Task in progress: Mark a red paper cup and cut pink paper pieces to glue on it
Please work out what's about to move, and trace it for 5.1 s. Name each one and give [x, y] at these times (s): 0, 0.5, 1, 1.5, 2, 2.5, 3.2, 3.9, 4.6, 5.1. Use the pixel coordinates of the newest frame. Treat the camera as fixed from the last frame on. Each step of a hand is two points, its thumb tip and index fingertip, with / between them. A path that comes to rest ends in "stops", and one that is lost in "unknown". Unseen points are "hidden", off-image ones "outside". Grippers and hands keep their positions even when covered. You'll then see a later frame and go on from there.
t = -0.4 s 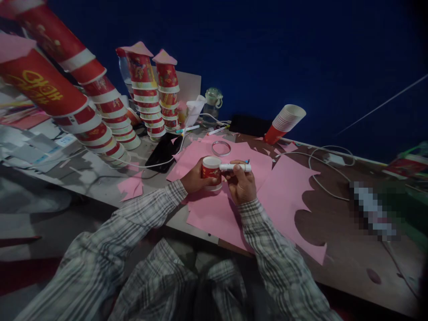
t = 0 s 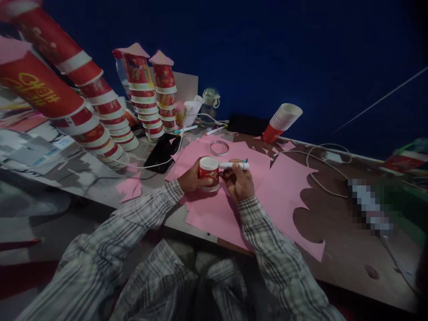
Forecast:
left hand: [215, 181]/[213, 162] [212, 180]/[211, 153] [214, 177]/[208, 153] [216, 185]/[216, 162] [215, 177]/[210, 153] [217, 183]/[213, 159] [218, 180]/[210, 157] [212, 176]/[211, 153] [214, 184]/[215, 157] [214, 175]/[211, 154]
right hand: [234, 160]/[234, 162] [232, 162]/[234, 161] [231, 163]/[230, 164] [235, 158]/[234, 165] [234, 162]/[233, 164] [232, 163]/[232, 164] [229, 166]/[229, 165] [232, 164]/[232, 163] [233, 162]/[234, 162] [226, 168]/[227, 167]

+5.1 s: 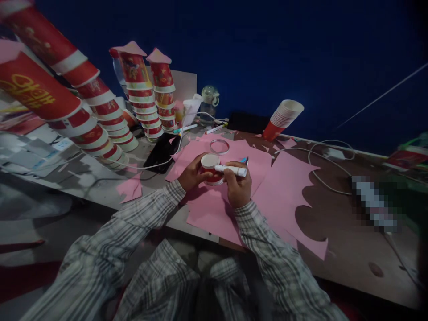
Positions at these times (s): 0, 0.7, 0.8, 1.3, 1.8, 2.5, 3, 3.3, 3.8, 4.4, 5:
small red paper cup: [212, 168] [210, 168] [210, 167] [213, 172] [210, 168] [207, 163] [204, 162] [206, 167] stops
white glue stick: [231, 170] [233, 167] [231, 168] [237, 164] [234, 165] [260, 158] [244, 160] [237, 161] [233, 160] [236, 159] [235, 164]
left hand: [214, 175]/[211, 153] [212, 172]/[212, 153] [215, 175]/[213, 155] [214, 182]/[214, 153] [213, 174]/[210, 153] [205, 165]/[205, 146] [207, 164]/[197, 143] [199, 161]/[196, 142] [185, 144]/[190, 148] [193, 161]/[197, 154] [194, 165]/[197, 159]
right hand: [227, 167]/[227, 166] [231, 164]/[231, 163] [229, 165]/[229, 164] [236, 159]/[235, 160] [234, 162]/[232, 163] [261, 152]/[257, 152] unknown

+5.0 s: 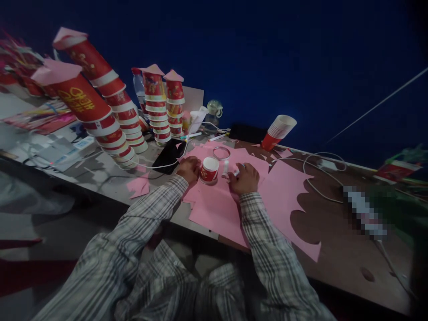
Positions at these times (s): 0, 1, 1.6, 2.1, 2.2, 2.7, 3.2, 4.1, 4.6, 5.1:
small red paper cup: [210, 169] [208, 169] [198, 154] [196, 149] stops
white glue stick: [235, 169] [230, 168] [219, 165] [225, 161] [226, 160] stops
pink sheet with scalloped cutouts: [284, 197] [284, 197] [284, 197] [284, 197] [284, 197] [284, 197] [284, 197] [279, 181] [276, 206] [272, 239]
large pink paper sheet: [218, 202] [218, 202] [218, 202] [218, 202] [218, 202] [218, 202] [218, 202] [218, 202] [215, 178] [228, 203]
left hand: [197, 169]/[201, 163] [210, 182]/[205, 152] [201, 162]/[195, 148] [194, 160]/[187, 143] [195, 160]/[186, 143] [206, 169]/[208, 168] [210, 182]/[214, 174] [208, 176]/[213, 174] [190, 146]/[204, 149] [203, 178]/[212, 163]
right hand: [229, 173]/[236, 164] [226, 172]/[227, 166] [216, 180]/[216, 175] [221, 176]/[224, 169] [222, 175]/[225, 168] [231, 170]/[235, 165] [230, 175]/[236, 167] [285, 187]/[284, 183] [247, 194]/[238, 195] [256, 185]/[255, 180]

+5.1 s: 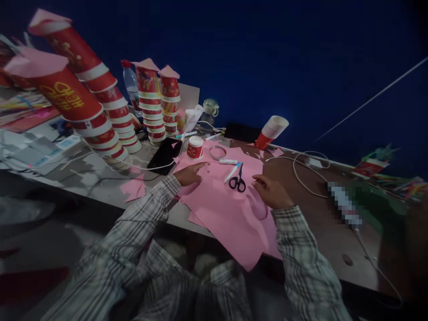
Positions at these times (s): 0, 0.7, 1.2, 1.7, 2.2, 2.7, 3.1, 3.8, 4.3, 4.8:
black-handled scissors: [238, 180] [241, 175] [249, 173] [277, 165] [274, 180] [277, 185] [267, 202] [263, 208] [252, 196] [269, 181]
large pink paper sheet: [229, 203] [219, 192] [225, 190] [226, 190] [225, 188] [231, 185] [229, 183] [227, 185] stops
left hand: [201, 178]/[209, 163] [194, 165]/[199, 153] [193, 162]/[200, 159] [193, 162]/[200, 159] [194, 161]/[197, 149] [219, 206]/[222, 197] [214, 196]/[219, 181] [210, 198]/[217, 181] [208, 198]/[216, 183] [211, 200]/[218, 185]
right hand: [253, 184]/[251, 179] [241, 182]/[244, 176] [252, 179]/[252, 173] [275, 162]/[271, 162] [273, 187]/[270, 176] [281, 187]/[266, 182] [269, 212]/[263, 208] [266, 214]/[260, 214] [253, 199]/[249, 202] [264, 185]/[265, 181]

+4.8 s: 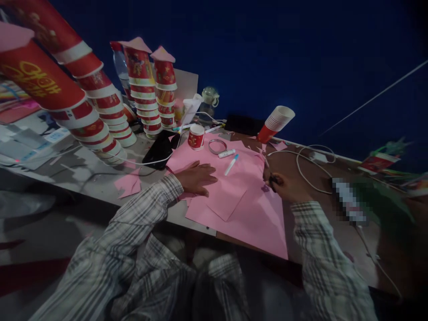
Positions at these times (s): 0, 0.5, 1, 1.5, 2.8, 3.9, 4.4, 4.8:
white glue stick: [227, 153] [227, 153] [227, 153] [227, 153] [225, 155] [208, 159] stops
white pen: [231, 165] [231, 165] [231, 165] [231, 165] [232, 153] [215, 170] [222, 166] [231, 164]
blue pen cap: [236, 158] [236, 158] [236, 158] [236, 158] [260, 154] hidden hidden hidden
black-handled scissors: [271, 177] [256, 167] [253, 169] [257, 169] stops
large pink paper sheet: [226, 183] [225, 200] [225, 201] [224, 199] [223, 182] [218, 196] stops
left hand: [210, 196]/[217, 182] [209, 182]/[211, 174] [205, 174]/[208, 172] [206, 176]/[206, 170] [200, 165]/[199, 164] [212, 160]/[211, 160] [210, 158]/[208, 159] [211, 161]/[212, 160]
right hand: [266, 181]/[267, 177] [254, 173]/[260, 166] [252, 169]/[253, 162] [229, 184]/[225, 175] [235, 155]/[228, 150] [213, 168]/[212, 160] [216, 168]/[216, 166] [214, 168]/[213, 175]

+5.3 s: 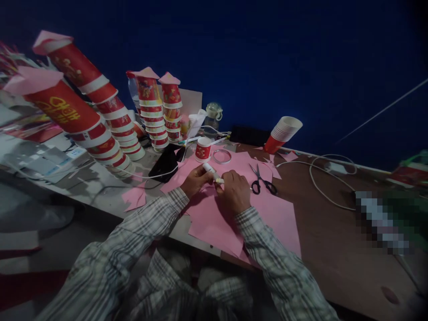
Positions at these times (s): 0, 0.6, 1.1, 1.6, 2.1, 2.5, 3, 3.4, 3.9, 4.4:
white pen: [220, 181] [219, 180] [214, 182] [220, 183] [236, 177] [240, 186] [245, 180] [257, 183] [247, 181] [242, 184]
blue pen cap: hidden hidden [244, 191] hidden hidden hidden [233, 176] [220, 182] stops
left hand: [215, 174]/[212, 174] [214, 173]/[211, 172] [215, 173]/[210, 172] [216, 175]/[211, 173] [216, 176]/[211, 175] [212, 176]/[209, 160] [220, 184]/[222, 174] [219, 182]/[219, 182] [221, 183]/[221, 183] [222, 185]/[221, 184]
right hand: [216, 181]/[221, 181] [212, 183]/[219, 178] [209, 185]/[215, 178] [215, 183]/[217, 180] [226, 178]/[233, 175] [237, 188]/[240, 187] [238, 176]/[233, 173] [255, 173]/[242, 169] [262, 169]/[244, 180] [246, 173]/[237, 183]

